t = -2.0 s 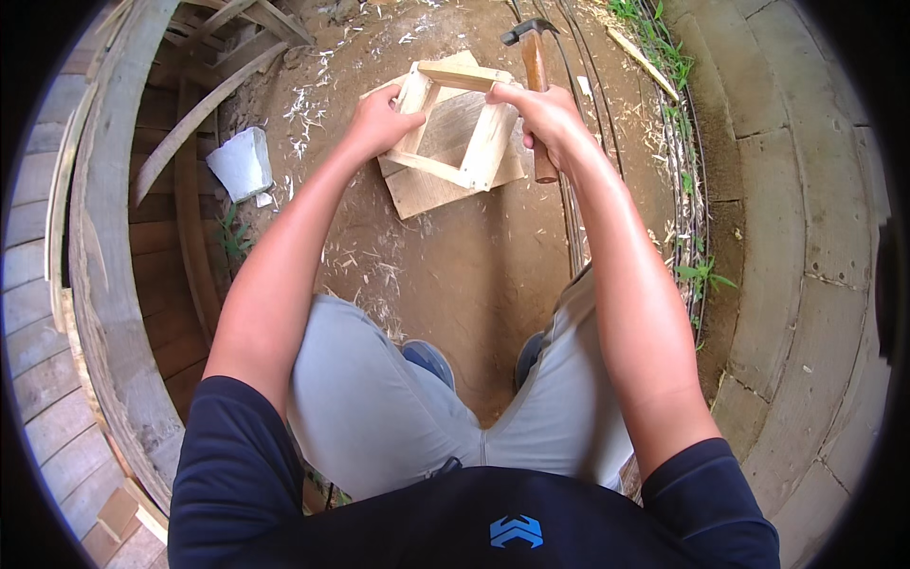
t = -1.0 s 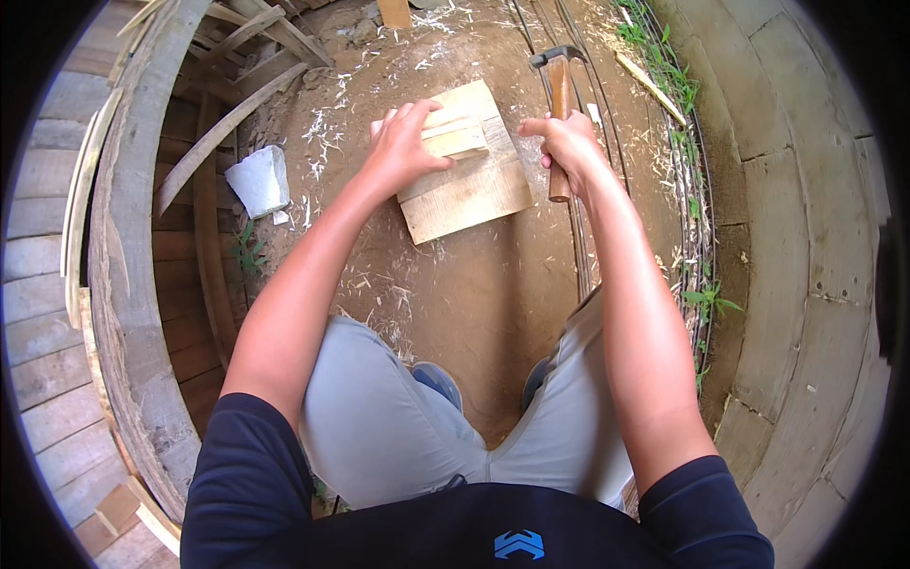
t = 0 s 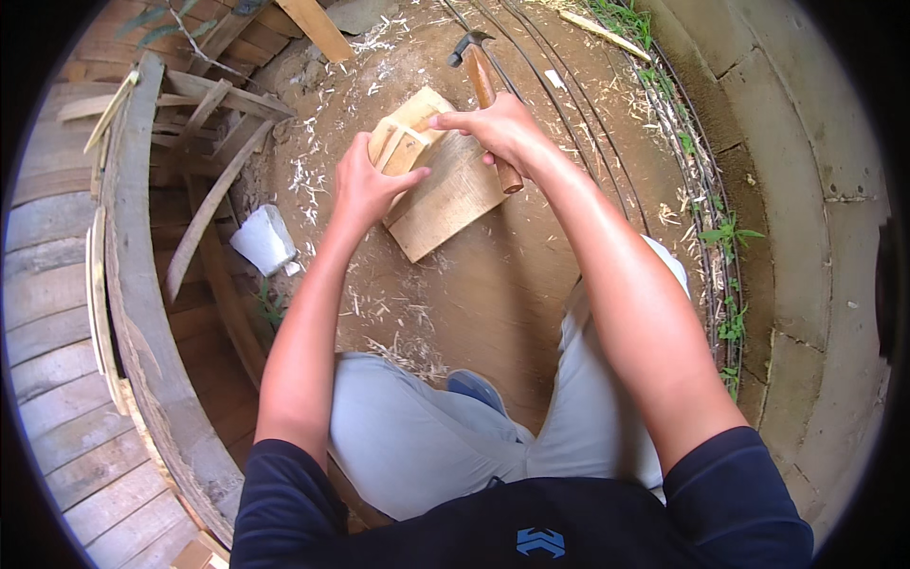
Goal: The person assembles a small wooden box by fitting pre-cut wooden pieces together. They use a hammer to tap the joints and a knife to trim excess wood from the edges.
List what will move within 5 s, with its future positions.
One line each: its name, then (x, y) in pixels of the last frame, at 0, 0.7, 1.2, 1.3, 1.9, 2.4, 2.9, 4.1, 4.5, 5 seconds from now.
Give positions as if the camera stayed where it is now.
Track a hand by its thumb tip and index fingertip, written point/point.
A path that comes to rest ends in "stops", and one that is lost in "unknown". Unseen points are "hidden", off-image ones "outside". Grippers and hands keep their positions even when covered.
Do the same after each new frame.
claw hammer with wooden handle: (485, 97) (450, 87) (444, 79) (441, 78) (486, 67) (511, 75) (462, 88) (446, 93) (435, 82) (474, 95)
square wooden box frame: (401, 147) (419, 151) (416, 136) (412, 133) (378, 161) (419, 167) stops
thin pale wooden panel: hidden hidden hidden hidden hidden hidden outside outside (167, 329) (434, 134)
left hand: (427, 172)/(383, 145) (407, 139)/(404, 132) (421, 149)/(400, 129) (422, 152)/(397, 133) (384, 153)/(370, 122) (424, 211)/(434, 183) (365, 273)/(366, 266) (266, 567)/outside (233, 323)/(138, 322) (470, 171)/(415, 97)
right hand: (438, 124)/(472, 131) (415, 134)/(442, 109) (416, 136)/(438, 101) (418, 138)/(438, 99) (437, 103)/(474, 85) (468, 102)/(502, 92) (441, 120)/(469, 96) (454, 124)/(459, 107) (412, 107)/(436, 104) (434, 133)/(440, 116)

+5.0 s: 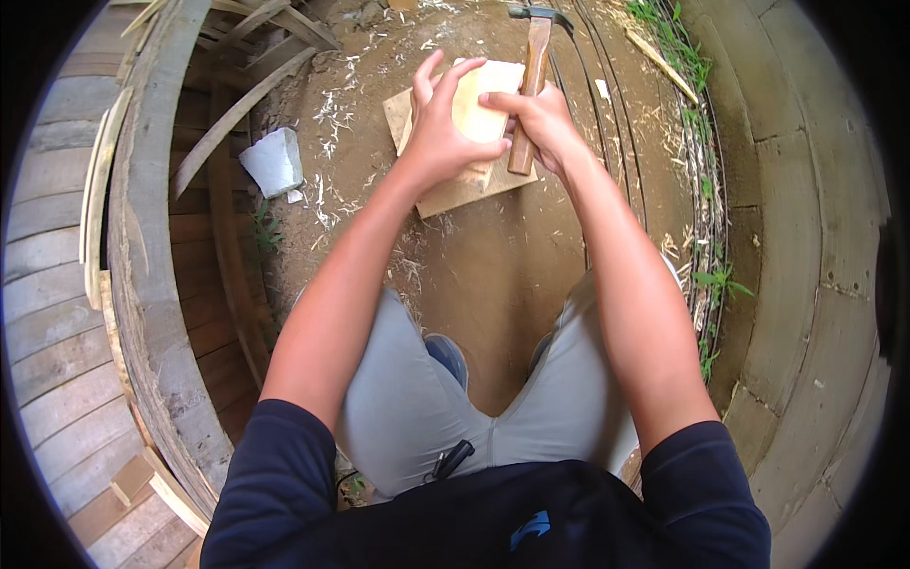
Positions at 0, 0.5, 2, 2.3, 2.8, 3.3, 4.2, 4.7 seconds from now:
claw hammer with wooden handle: (533, 80) (576, 94) (541, 92) (545, 91) (541, 86) (528, 76) (562, 103) (563, 100)
square wooden box frame: (469, 171) (457, 135) (447, 144) stops
thin pale wooden panel: (483, 102) (515, 108) (457, 120) (425, 111) (389, 110) (458, 119) (420, 124) (373, 112)
thin pale wooden panel: hidden (497, 147) (508, 97) (516, 97) (499, 94) (502, 113) (513, 134) (517, 116)
left hand: (509, 146)/(480, 63) (437, 144)/(422, 144) (430, 107)/(442, 107) (394, 94)/(412, 100) (362, 61)/(420, 91) (469, 87)/(455, 82) (399, 102)/(412, 116) (387, 71)/(438, 85)
right hand: (486, 101)/(493, 88) (529, 100)/(535, 98) (505, 68)/(512, 73) (512, 65)/(517, 70) (518, 60)/(489, 65) (501, 88)/(494, 81) (531, 108)/(530, 111) (539, 90)/(536, 87)

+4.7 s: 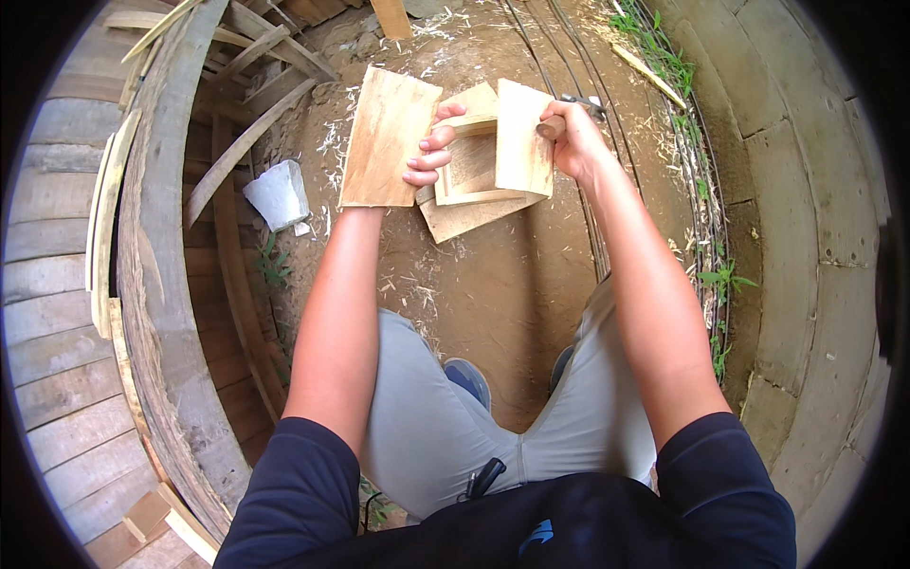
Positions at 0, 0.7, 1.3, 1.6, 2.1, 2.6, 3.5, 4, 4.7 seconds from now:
claw hammer with wooden handle: (566, 119) (598, 119) (574, 123) (565, 130) (565, 125) (565, 127) (560, 115) stops
thin pale wooden panel: (388, 139) (415, 137) (476, 171) (477, 170) (469, 172) (451, 164) stops
thin pale wooden panel: (523, 138) (571, 123) (555, 130) (529, 153) (524, 158) (520, 159) (512, 155) stops
left hand: (401, 99)/(452, 111) (412, 123)/(400, 115) (485, 141)/(439, 116) (491, 198)/(440, 152) (474, 172)/(440, 155) (438, 148)/(429, 156) (435, 145)/(424, 151) (436, 141)/(428, 141) (437, 142)/(423, 138)
right hand: (543, 111)/(539, 109) (564, 85)/(552, 97) (554, 107)/(547, 112) (537, 120)/(523, 123) (541, 126)/(541, 135) (538, 133)/(539, 138) (527, 133)/(538, 134) stops

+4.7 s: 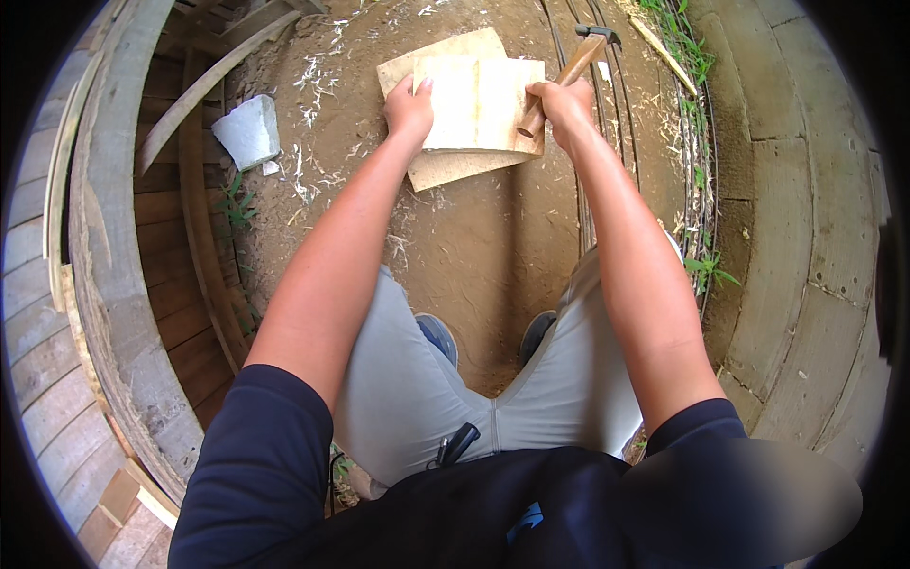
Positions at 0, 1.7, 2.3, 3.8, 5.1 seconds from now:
left hand: (429, 83)/(412, 78) (424, 90)/(414, 92) (436, 95)/(428, 98) (447, 105)/(445, 104) (450, 100)/(438, 94)
right hand: (530, 86)/(542, 90) (526, 88)/(535, 92) (525, 87)/(541, 92) (514, 97)/(521, 103) (512, 91)/(541, 80)

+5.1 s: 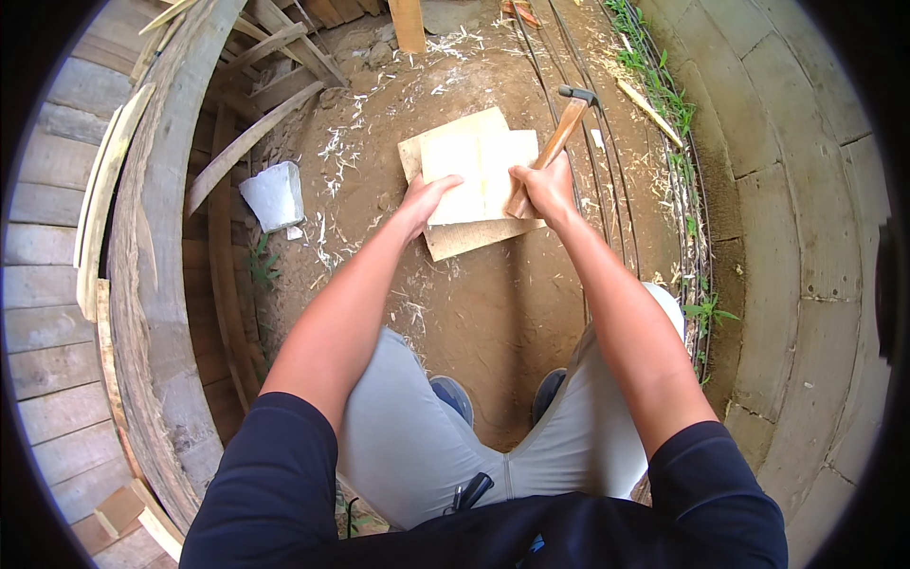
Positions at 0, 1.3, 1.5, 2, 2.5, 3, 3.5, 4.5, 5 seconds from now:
claw hammer with wooden handle: (552, 145) (636, 106) (631, 100) (599, 103) (585, 133) (579, 127) (575, 115) (575, 119) (578, 107)
square wooden box frame: hidden (539, 92) (535, 91) (515, 89) (506, 88) (496, 94) (503, 101) (512, 111) (493, 123)
thin pale wooden panel: (452, 179) (504, 175) (512, 176) (496, 166) (492, 162) (494, 163) (501, 170) (507, 177) (485, 147)
thin pale wooden panel: (508, 174) (610, 104) (523, 90) (503, 87) (497, 85) (504, 88) (511, 97) (519, 108) (498, 108)
left hand: (461, 177)/(449, 172) (517, 147)/(476, 83) (520, 149)/(490, 91) (503, 142)/(471, 85) (493, 140)/(469, 89) (479, 143)/(488, 102) (474, 146)/(506, 110) (503, 166)/(510, 110) (423, 109)/(423, 121)
right hand: (513, 167)/(538, 155) (579, 97)/(580, 88) (580, 96)/(577, 86) (573, 97)/(555, 90) (579, 103)/(559, 90) (579, 95)/(556, 86) (584, 84)/(551, 85) (569, 91)/(556, 97) (555, 106)/(548, 104)

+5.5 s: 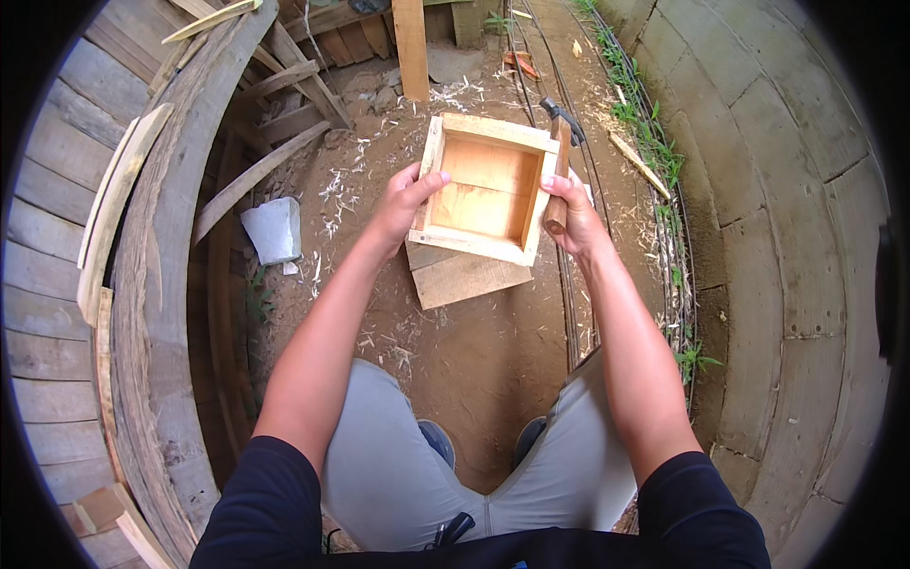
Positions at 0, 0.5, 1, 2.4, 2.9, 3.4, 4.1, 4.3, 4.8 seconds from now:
claw hammer with wooden handle: (559, 164) (551, 164) (550, 164) (499, 229) (513, 268) stops
square wooden box frame: (483, 188) (479, 192) (475, 187) (410, 163) (445, 193) (451, 207) stops
thin pale wooden panel: (476, 209) (473, 214) (471, 209) (415, 184) (440, 212) (442, 227) stops
thin pale wooden panel: (485, 166) (479, 171) (477, 166) (407, 145) (449, 174) (456, 188) stops
left hand: (446, 176)/(447, 169) (438, 180)/(441, 165) (431, 180)/(439, 174) (365, 165)/(379, 161) (403, 185)/(411, 178) (415, 193)/(423, 184) (423, 192)/(428, 192) (423, 191)/(429, 191) (420, 190)/(426, 183)
right hand: (543, 177)/(534, 159) (536, 175)/(529, 161) (534, 168)/(523, 162) (509, 261)/(514, 251) (498, 178)/(513, 146) (478, 230)/(502, 159) (491, 221)/(511, 168) (489, 220)/(511, 168) (490, 212)/(509, 164)

